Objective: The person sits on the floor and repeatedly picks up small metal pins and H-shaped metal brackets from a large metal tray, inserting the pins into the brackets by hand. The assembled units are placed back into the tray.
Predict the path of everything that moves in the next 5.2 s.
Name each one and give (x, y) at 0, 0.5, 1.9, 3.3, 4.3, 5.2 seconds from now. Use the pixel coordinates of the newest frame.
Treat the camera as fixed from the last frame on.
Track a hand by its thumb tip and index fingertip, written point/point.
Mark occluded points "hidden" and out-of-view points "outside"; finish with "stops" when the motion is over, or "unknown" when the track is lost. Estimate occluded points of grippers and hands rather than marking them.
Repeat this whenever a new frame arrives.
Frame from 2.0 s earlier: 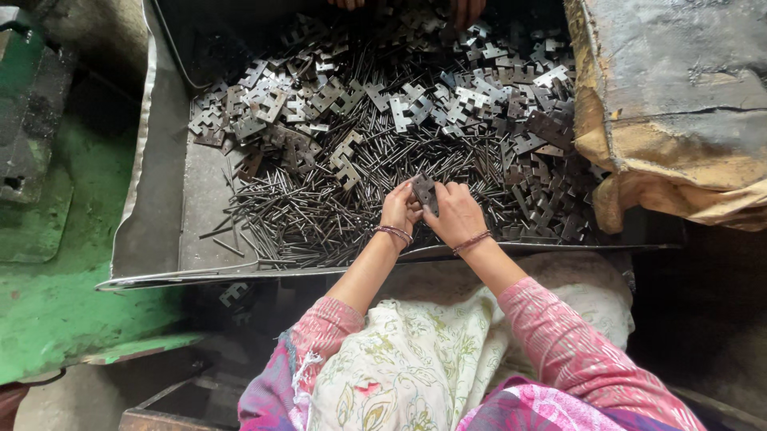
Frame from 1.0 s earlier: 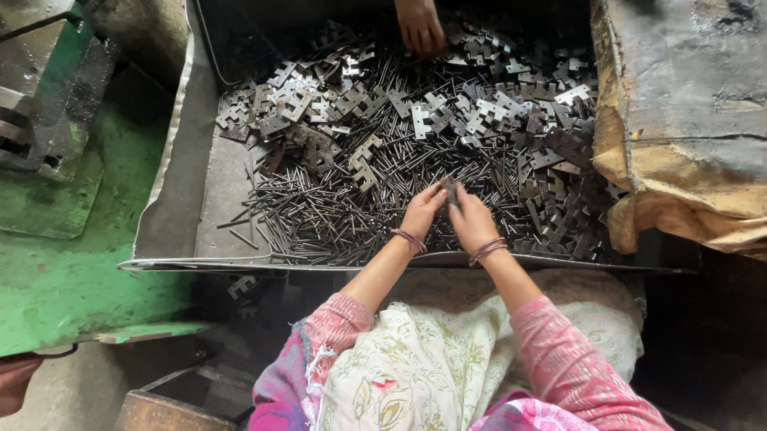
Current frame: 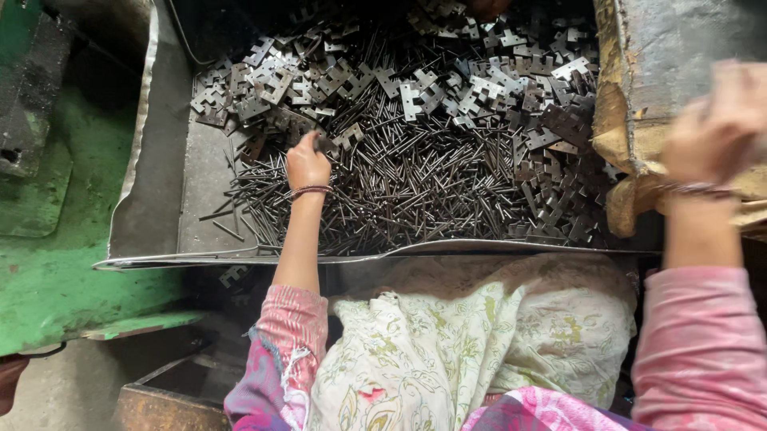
tarnished steel hinge plate: (321, 142) (420, 198) (424, 195) (420, 195) (508, 154) outside
dark steel hinge plate: hidden hidden (536, 169) (423, 196) (508, 154) outside
tarnished steel hinge plate: (348, 138) (348, 138) (348, 138) (348, 138) (348, 138) (376, 151)
left hand: (316, 150)/(317, 130) (412, 186)/(408, 178) (413, 188)/(418, 175) (404, 178)/(418, 179) (400, 168)/(404, 155) (375, 158)/(371, 156)
right hand: (696, 97)/(690, 82) (449, 185)/(447, 183) (531, 183)/(539, 174) (423, 208)/(442, 202) (511, 170)/(512, 143) (476, 187)/(468, 175)

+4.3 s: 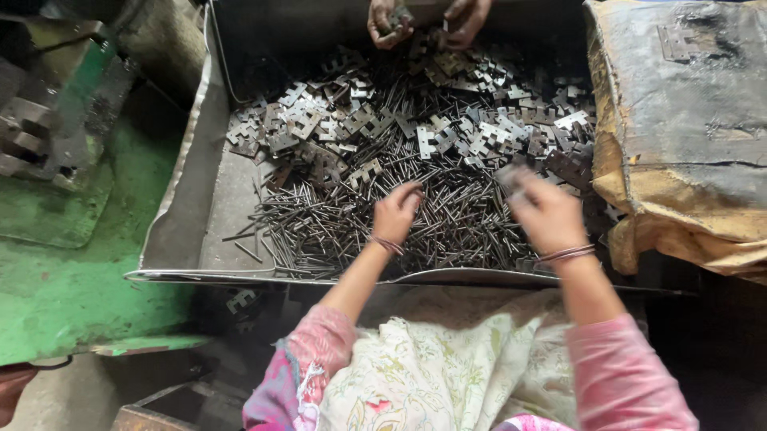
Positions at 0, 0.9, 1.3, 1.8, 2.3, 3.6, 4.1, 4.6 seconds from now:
tarnished steel hinge plate: (513, 183) (748, 137) (748, 137) (748, 137) (748, 137) hidden hidden hidden
dark steel hinge plate: (513, 183) (748, 137) (748, 137) (748, 137) (748, 137) hidden hidden hidden
tarnished steel hinge plate: (364, 174) (390, 182) (405, 187) (398, 188) (384, 189) (433, 211) stops
grey steel hinge plate: hidden hidden hidden hidden hidden (542, 198) (521, 184) (433, 213)
left hand: (412, 197)/(415, 185) (388, 187)/(384, 185) (401, 193)/(406, 188) (397, 191)/(383, 179) (386, 193)/(375, 182) (428, 213)/(428, 200) (424, 213)/(425, 201) (420, 211)/(430, 203)
right hand: (515, 199)/(516, 174) (483, 215)/(476, 203) (419, 229)/(420, 221) (412, 228)/(412, 217) (408, 225)/(412, 219) (548, 196)/(547, 186) (527, 191)/(530, 193) (457, 220)/(443, 217)

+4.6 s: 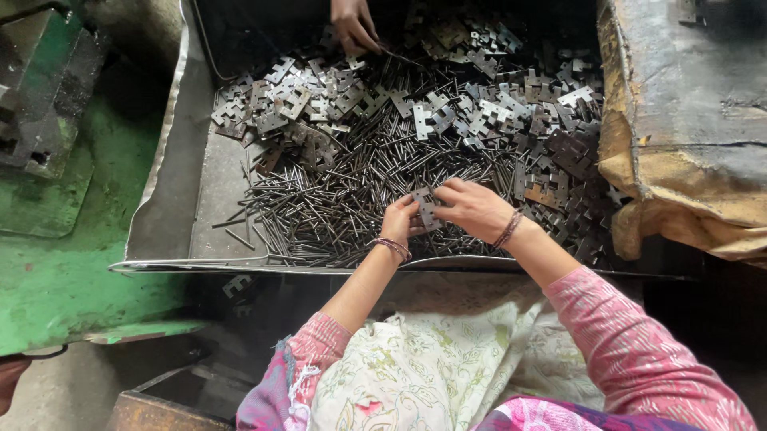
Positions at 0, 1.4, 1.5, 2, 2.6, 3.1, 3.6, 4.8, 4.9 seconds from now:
tarnished steel hinge plate: (425, 208) (517, 183) (610, 142) (722, 127) (760, 132) hidden hidden hidden hidden
grey steel hinge plate: (428, 208) (517, 183) (610, 142) (722, 127) (762, 133) hidden hidden hidden hidden
notched steel hinge plate: hidden hidden hidden hidden (408, 187) (406, 202) hidden hidden (435, 201)
left hand: (416, 203)/(427, 194) (432, 202)/(441, 187) (408, 185)/(415, 175) (302, 162)/(293, 151) (388, 201)/(403, 190) (393, 205)/(404, 193) (380, 161)/(388, 154) (434, 224)/(437, 222) (438, 205)/(440, 202)
right hand: (453, 215)/(439, 212) (528, 188)/(528, 165) (623, 165)/(627, 138) (712, 159)/(709, 132) (512, 230)/(504, 207) (511, 229)/(507, 208) (510, 230)/(506, 211) (541, 206)/(543, 199) (539, 204)/(541, 200)

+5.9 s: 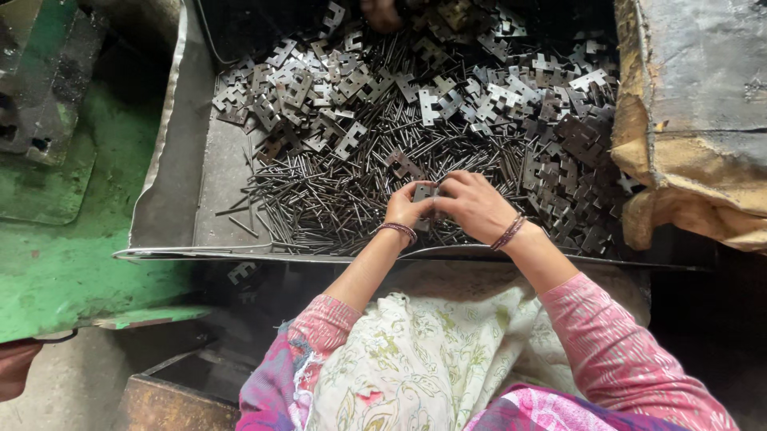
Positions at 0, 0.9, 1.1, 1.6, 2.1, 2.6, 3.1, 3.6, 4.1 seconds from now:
notched steel hinge plate: (423, 204) (435, 199) (439, 198) (668, 103) outside hidden hidden hidden hidden
grey steel hinge plate: (425, 199) (439, 201) (441, 201) (668, 103) outside hidden hidden hidden hidden
rusty brown hinge plate: (405, 165) (405, 165) (405, 165) (399, 166) (393, 167) (439, 203) stops
left hand: (436, 199)/(434, 185) (428, 190)/(438, 181) (433, 191)/(443, 182) (412, 179)/(427, 163) (403, 170)/(402, 168) (437, 195)/(443, 189) (435, 197)/(440, 185) stops
right hand: (454, 209)/(435, 204) (436, 223)/(442, 194) (440, 220)/(447, 191) (674, 124)/(679, 106) outside (489, 199)/(485, 196) (451, 205)/(454, 199) (563, 195)/(563, 187) (542, 197)/(547, 187)

